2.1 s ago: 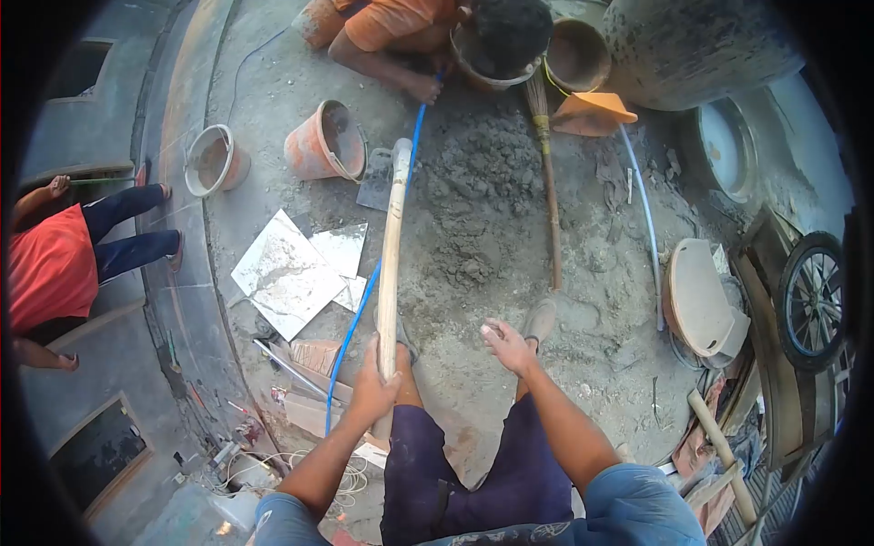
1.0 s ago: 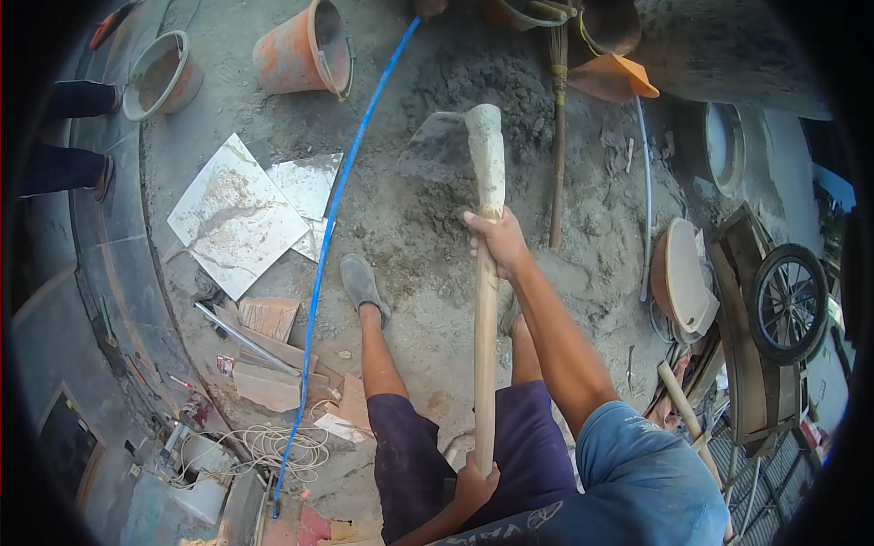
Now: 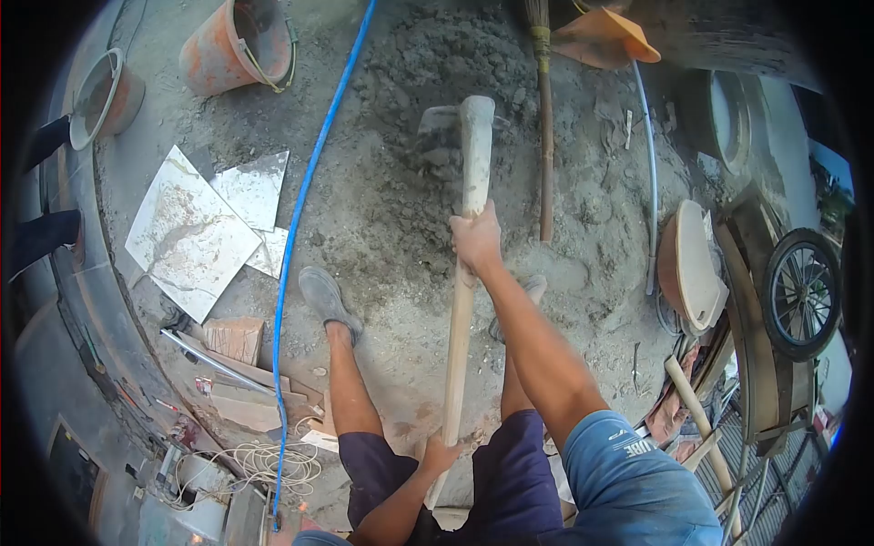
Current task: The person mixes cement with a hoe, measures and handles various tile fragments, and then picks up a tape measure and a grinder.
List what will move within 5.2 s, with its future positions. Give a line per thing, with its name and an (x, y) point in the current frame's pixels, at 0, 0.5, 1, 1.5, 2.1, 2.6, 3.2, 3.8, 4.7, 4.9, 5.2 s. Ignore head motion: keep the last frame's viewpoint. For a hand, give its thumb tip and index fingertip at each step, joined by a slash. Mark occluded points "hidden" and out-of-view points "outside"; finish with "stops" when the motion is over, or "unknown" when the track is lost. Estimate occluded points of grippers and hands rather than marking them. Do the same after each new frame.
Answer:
hoe with wooden handle: (466, 266) (459, 238) (457, 205) (450, 118) (440, 105) (431, 221) (354, 126) (508, 190) (530, 250) (568, 143) (556, 200)
left hand: (461, 439)/(456, 431) (450, 422)/(445, 408) (463, 429)/(457, 417) (465, 290)/(457, 281) (450, 352)/(444, 344) (476, 456)/(472, 451) (340, 353)/(334, 332) (459, 449)/(450, 433) (475, 487)/(466, 468) (487, 333)/(480, 322) (499, 400)/(488, 386)
right hand: (461, 217)/(478, 204) (444, 186)/(464, 176) (437, 176)/(457, 168) (436, 27)/(444, 29) (420, 53)/(440, 49) (407, 170)/(431, 155) (369, 46)/(375, 47) (497, 136)/(515, 131) (530, 211)/(543, 204) (578, 86)/(589, 88) (560, 137)/(567, 140)

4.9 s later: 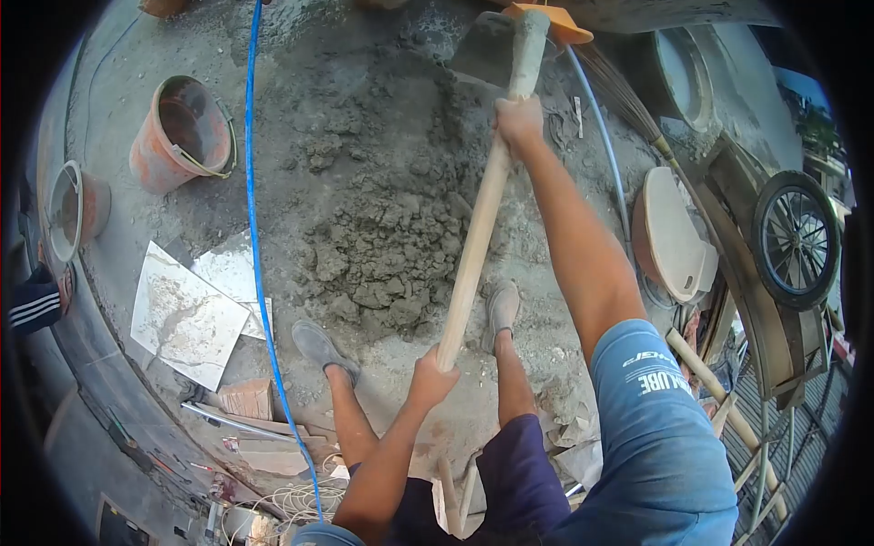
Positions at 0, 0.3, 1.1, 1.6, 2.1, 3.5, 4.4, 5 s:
hoe with wooden handle: (497, 171) (496, 232) (415, 192) (484, 303) (417, 320) (493, 362) (474, 413) (662, 470)
left hand: (456, 368)/(449, 358) (477, 428)/(466, 415) (438, 378)/(430, 369) (465, 473)/(458, 461) (480, 457)/(474, 450) (479, 485)/(470, 475) outside/(430, 542) (473, 519)/(476, 508)
right hand: (498, 105)/(511, 101) (491, 163)/(501, 162) (398, 117)/(421, 106) (423, 277)/(453, 253) (383, 289)/(395, 265) (477, 332)/(492, 314) (471, 384)/(485, 371) (704, 452)/(706, 447)

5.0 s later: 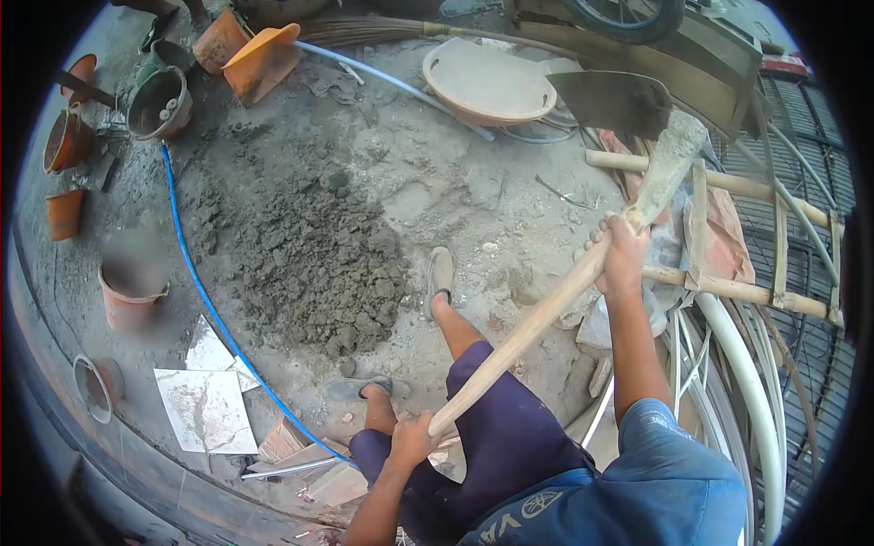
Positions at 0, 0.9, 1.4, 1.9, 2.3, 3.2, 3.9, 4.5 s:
hoe with wooden handle: (584, 270) (471, 276) (405, 275) (479, 260) (437, 300) (453, 237) (438, 280) (359, 291)
left hand: (438, 432)/(430, 419) (373, 452)/(362, 440) (319, 437)/(310, 426) (361, 345)/(358, 334) (303, 436)/(294, 427) (343, 330)/(342, 317) (320, 424)/(314, 410) (301, 455)/(295, 450)
right hand: (605, 212)/(614, 206) (493, 236)/(503, 238) (414, 246)/(427, 251) (501, 233)/(508, 239) (455, 265)/(467, 267) (482, 204)/(494, 207) (469, 237)/(473, 240) (368, 247)/(380, 246)

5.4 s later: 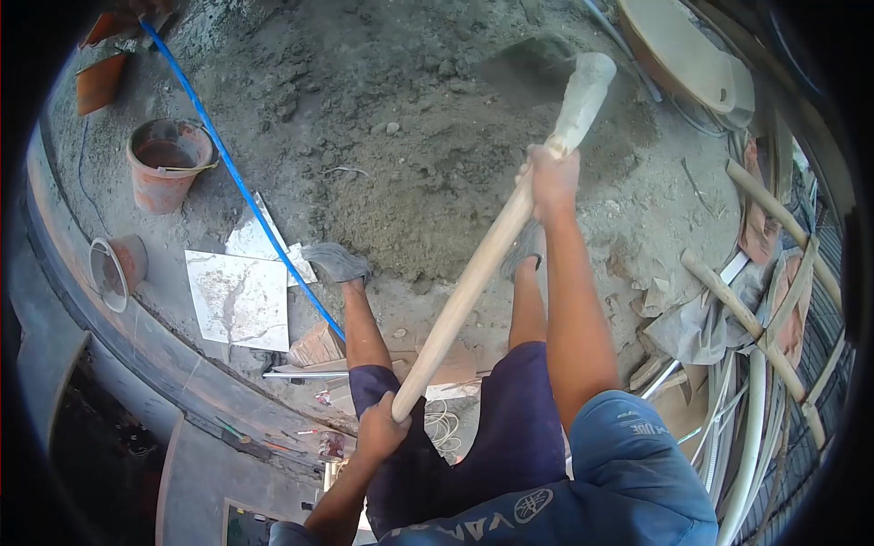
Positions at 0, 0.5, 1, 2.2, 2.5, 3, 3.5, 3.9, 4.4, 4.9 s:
hoe with wooden handle: (516, 212) (505, 189) (502, 178) (393, 252) (393, 119) (438, 220) (481, 243) (583, 175) (524, 179) (574, 161)
left hand: (409, 409)/(397, 399) (466, 404)/(456, 396) (462, 396)/(454, 386) (507, 459)/(499, 443) (462, 359)/(453, 335) (494, 434)/(486, 422) (463, 447)/(457, 429) (472, 379)/(468, 359) (464, 381)/(457, 375) (430, 259)/(432, 246)
right hand: (532, 148)/(548, 144) (500, 111)/(520, 106) (495, 116)/(513, 108) (381, 247)/(403, 203) (372, 90)/(399, 45) (425, 199)/(453, 160) (473, 204)/(512, 183) (587, 145)/(625, 129) (520, 157)/(555, 143) (587, 142)/(616, 154)

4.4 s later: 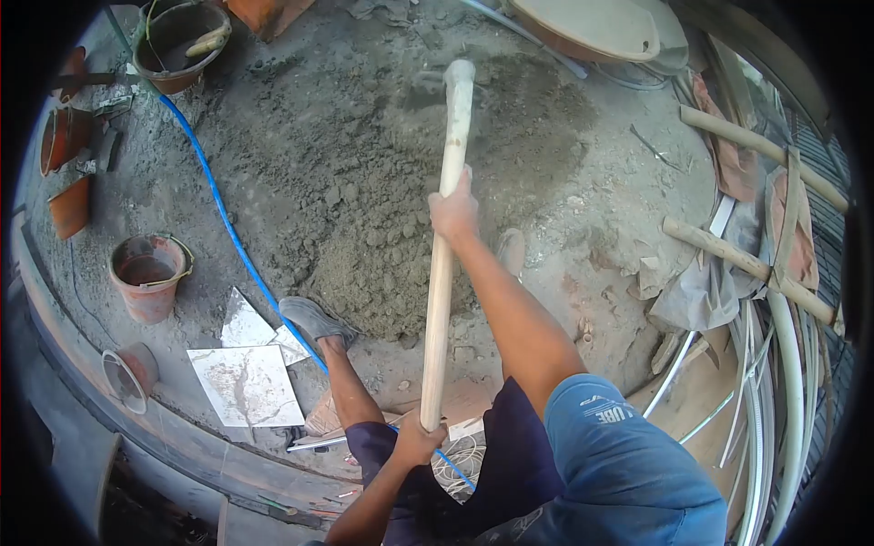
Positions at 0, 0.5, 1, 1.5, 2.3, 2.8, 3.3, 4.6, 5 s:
hoe with wooden handle: (447, 218) (500, 178) (438, 301) (533, 220) (548, 363) (427, 360) (364, 299) (361, 331) (548, 457)
left hand: (446, 427)/(439, 422) (392, 317)/(392, 303) (375, 503)/(367, 486) (403, 290)/(403, 285) (372, 478)/(365, 464) (372, 538)/(357, 535) (153, 413)/(139, 394) (126, 378)/(124, 344) (343, 385)/(355, 372)
right hand: (437, 197)/(472, 168) (502, 156)/(542, 154) (420, 325)/(448, 300) (555, 196)/(552, 201) (567, 343)/(568, 348) (412, 326)/(414, 332) (401, 267)/(401, 279) (403, 318)/(401, 322) (588, 458)/(583, 458)

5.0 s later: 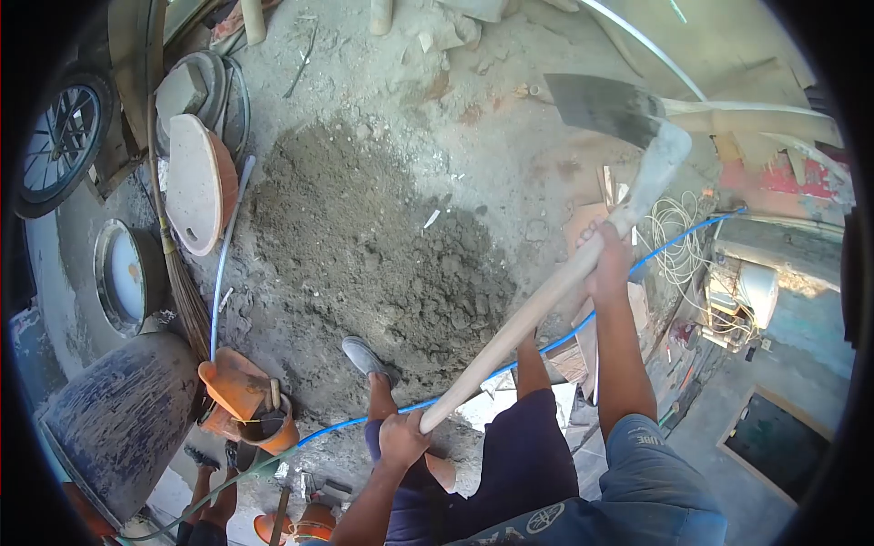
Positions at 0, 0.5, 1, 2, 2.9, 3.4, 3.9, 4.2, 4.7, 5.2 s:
hoe with wooden handle: (567, 277) (489, 239) (322, 96) (349, 96) (439, 210) (319, 202) (429, 271) (372, 185) (421, 241) (412, 164)
left hand: (430, 426)/(422, 420) (439, 433)/(423, 425) (367, 223)/(350, 224) (387, 259)/(371, 256) (465, 391)/(451, 391) (378, 330)/(366, 330) (486, 429)/(473, 428) (409, 335)/(394, 331) (464, 389)/(453, 389) (437, 314)/(423, 310)
right hand: (593, 222)/(601, 218) (477, 226)/(487, 225) (304, 84)/(317, 71) (327, 107)/(336, 101) (415, 251)/(428, 237) (313, 215)/(322, 205) (414, 308)/(424, 295) (353, 202)/(365, 190) (410, 267)/(419, 257) (392, 183)/(403, 171)

